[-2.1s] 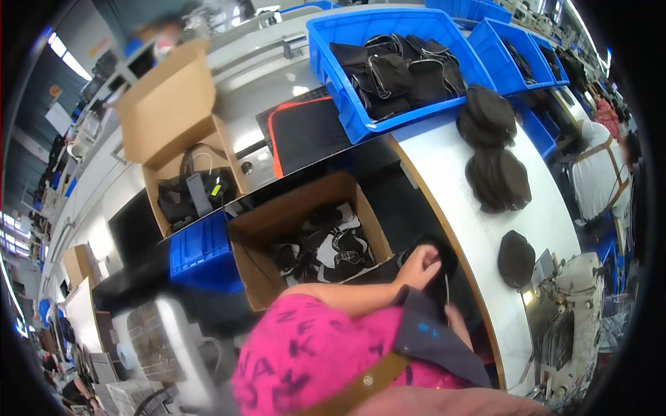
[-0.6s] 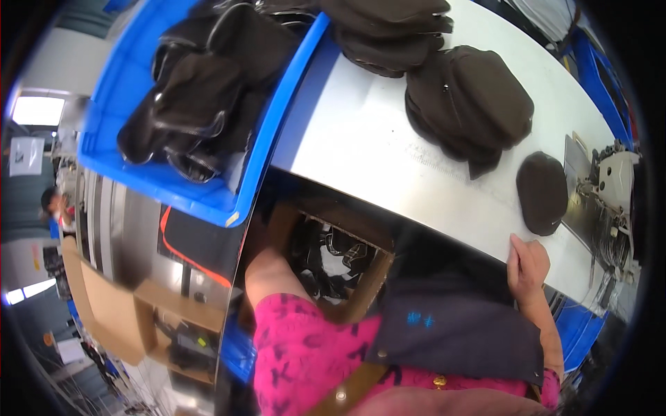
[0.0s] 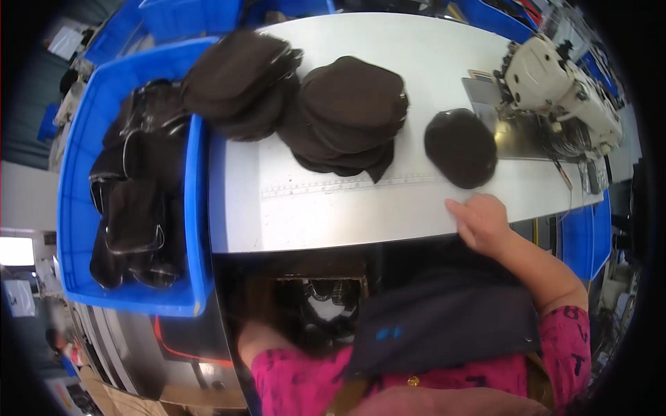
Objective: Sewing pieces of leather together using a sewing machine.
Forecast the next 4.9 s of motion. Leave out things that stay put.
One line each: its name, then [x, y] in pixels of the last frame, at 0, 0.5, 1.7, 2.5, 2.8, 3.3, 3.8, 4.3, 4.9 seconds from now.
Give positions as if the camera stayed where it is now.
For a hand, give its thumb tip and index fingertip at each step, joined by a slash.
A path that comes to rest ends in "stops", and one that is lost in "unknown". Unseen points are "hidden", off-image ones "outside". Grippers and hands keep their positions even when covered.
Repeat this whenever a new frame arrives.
dark brown zippered pouch piece: [460, 148] [460, 149] [439, 159] [421, 222] [470, 263] [493, 270] [494, 242] [486, 236] [493, 230]
plaid fabric panel: hidden hidden [555, 124] [485, 159] stops
left hand: [272, 283]/[274, 280] [252, 286]/[250, 282] [448, 132]/[441, 119] [400, 189]/[394, 183] [448, 245]/[446, 231] [479, 250]/[477, 256] [480, 229]/[467, 236] [460, 172]/[452, 162] [478, 193]/[468, 197]
right hand: [462, 219]/[449, 204] [454, 211]/[458, 183] [558, 133]/[559, 131] [475, 192]/[467, 174] [467, 229]/[454, 230] [490, 249]/[483, 253] [504, 207]/[496, 216] [498, 243]/[485, 242] [494, 234]/[495, 237]

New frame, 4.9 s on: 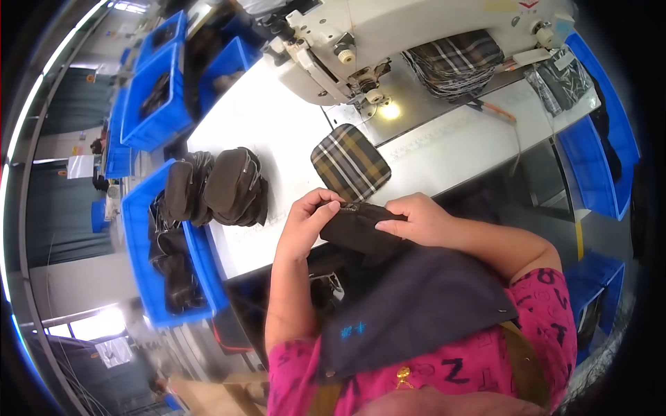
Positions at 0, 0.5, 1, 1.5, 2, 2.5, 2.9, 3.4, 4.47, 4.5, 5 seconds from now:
dark brown zippered pouch piece: [362, 229] [362, 233] [331, 187] [344, 185] [347, 187] [349, 190] [349, 193] [345, 181] [329, 136] [328, 135] [320, 135]
plaid fabric panel: [351, 163] [351, 163] [357, 156] [374, 176] [378, 186] hidden hidden hidden hidden hidden hidden
left hand: [336, 202]/[339, 204] [341, 205]/[346, 209] [331, 151]/[331, 160] [348, 144]/[343, 142] [345, 140]/[344, 136] [349, 138]/[340, 129] [347, 138]/[338, 130] [347, 123]/[338, 120] [364, 151]/[362, 131] stops
right hand: [379, 228]/[398, 225] [376, 225]/[395, 226] [376, 172]/[360, 147] [379, 158]/[368, 151] [388, 170]/[372, 159] [391, 178]/[377, 167] [392, 182]/[381, 171] [393, 172]/[381, 160] [391, 147]/[385, 140] [395, 147]/[387, 141] [396, 151]/[382, 141]

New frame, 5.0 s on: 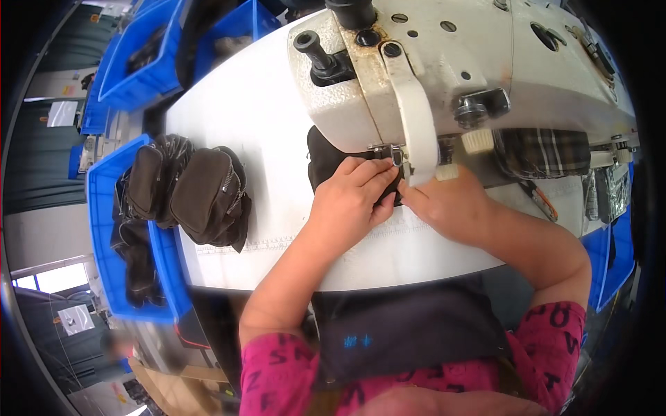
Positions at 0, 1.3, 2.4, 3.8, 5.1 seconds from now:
dark brown zippered pouch piece: [331, 158] [338, 123] [333, 126] [321, 159] [312, 150]
plaid fabric panel: hidden [388, 179] [392, 184] [379, 197] [378, 197]
left hand: [386, 196]/[394, 170] [373, 150]/[359, 150] [377, 155]/[375, 146] [374, 168]/[386, 158] [375, 164]/[368, 157]
right hand: [419, 204]/[407, 187] [396, 150]/[390, 140] [401, 151]/[394, 140] [411, 206]/[409, 196] [415, 199]/[394, 169]

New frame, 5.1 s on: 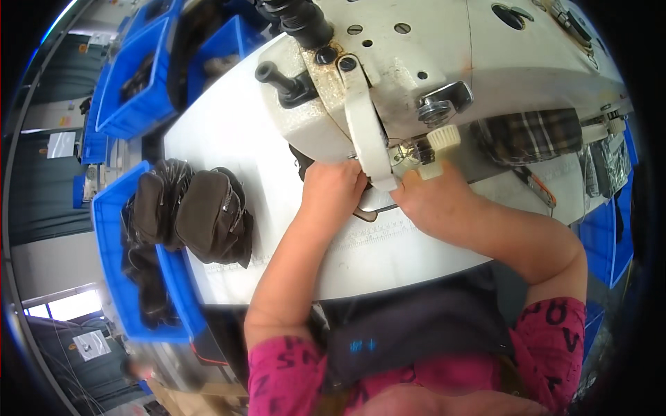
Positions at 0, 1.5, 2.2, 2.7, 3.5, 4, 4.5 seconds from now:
dark brown zippered pouch piece: [306, 162] [305, 164] [304, 163] [304, 164] [309, 173] [309, 172] [316, 179]
plaid fabric panel: [375, 202] [380, 200] [379, 199] [383, 198] [382, 202] [384, 201] [398, 198]
left hand: [369, 169]/[361, 164] [374, 164]/[365, 165] [367, 164]/[361, 160] [369, 160]/[365, 154] [362, 190]/[379, 161] [367, 190]/[384, 161] [381, 191]/[380, 167]
right hand: [411, 199]/[387, 172] [410, 195]/[390, 170] [409, 193]/[386, 165] [413, 185]/[387, 160] [408, 199]/[394, 179] [408, 197]/[396, 182] [417, 187]/[405, 175]

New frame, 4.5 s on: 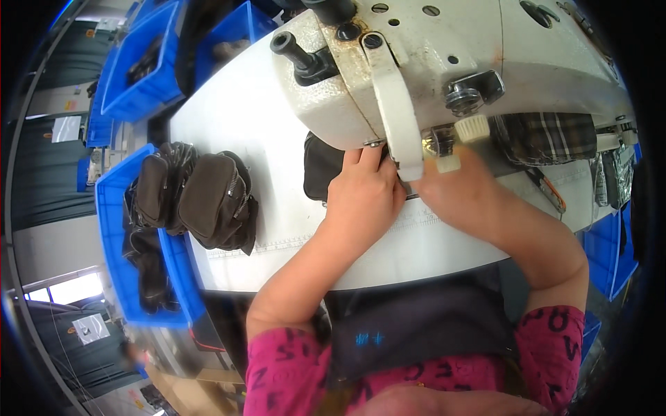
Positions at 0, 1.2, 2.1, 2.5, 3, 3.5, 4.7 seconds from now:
dark brown zippered pouch piece: [325, 166] [313, 168] [317, 168] [317, 163] [314, 162] [309, 161] [327, 139]
plaid fabric panel: [408, 190] [385, 200] hidden hidden hidden hidden [398, 181]
left hand: [391, 182]/[391, 158] [379, 188]/[390, 169] [388, 182]/[399, 160] [383, 178]/[393, 154] [381, 172]/[388, 151] [382, 169]/[379, 151] [372, 154]/[379, 136]
right hand: [428, 181]/[416, 168] [412, 214]/[409, 202] [415, 212]/[415, 198] [418, 204]/[414, 187] [418, 204]/[409, 186] [412, 202]/[402, 185] [408, 151]/[406, 135]

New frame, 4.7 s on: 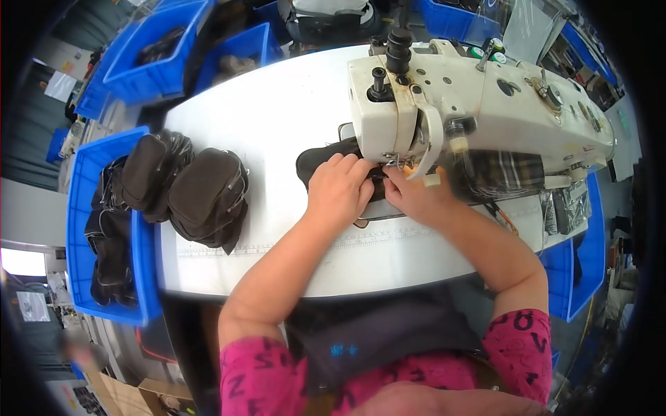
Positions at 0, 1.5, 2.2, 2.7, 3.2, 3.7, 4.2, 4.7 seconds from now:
dark brown zippered pouch piece: [325, 160] [325, 163] [312, 164] [371, 197] [307, 175] [305, 175] [304, 170] [300, 168]
plaid fabric panel: [379, 206] [376, 206] [366, 210] [366, 218] [364, 220] [366, 217] stops
left hand: [361, 180]/[370, 166] [376, 184]/[379, 170] [363, 182]/[363, 175] [370, 196]/[369, 187] [371, 194]/[372, 185] [368, 190]/[356, 186] [358, 186]/[351, 183] [358, 182]/[354, 177]
right hand: [390, 183]/[391, 168] [386, 182]/[382, 169] [394, 205]/[377, 189] [391, 224]/[388, 215] [391, 223]/[384, 213] [391, 218]/[378, 198] [390, 217]/[372, 192] [393, 216]/[375, 190]

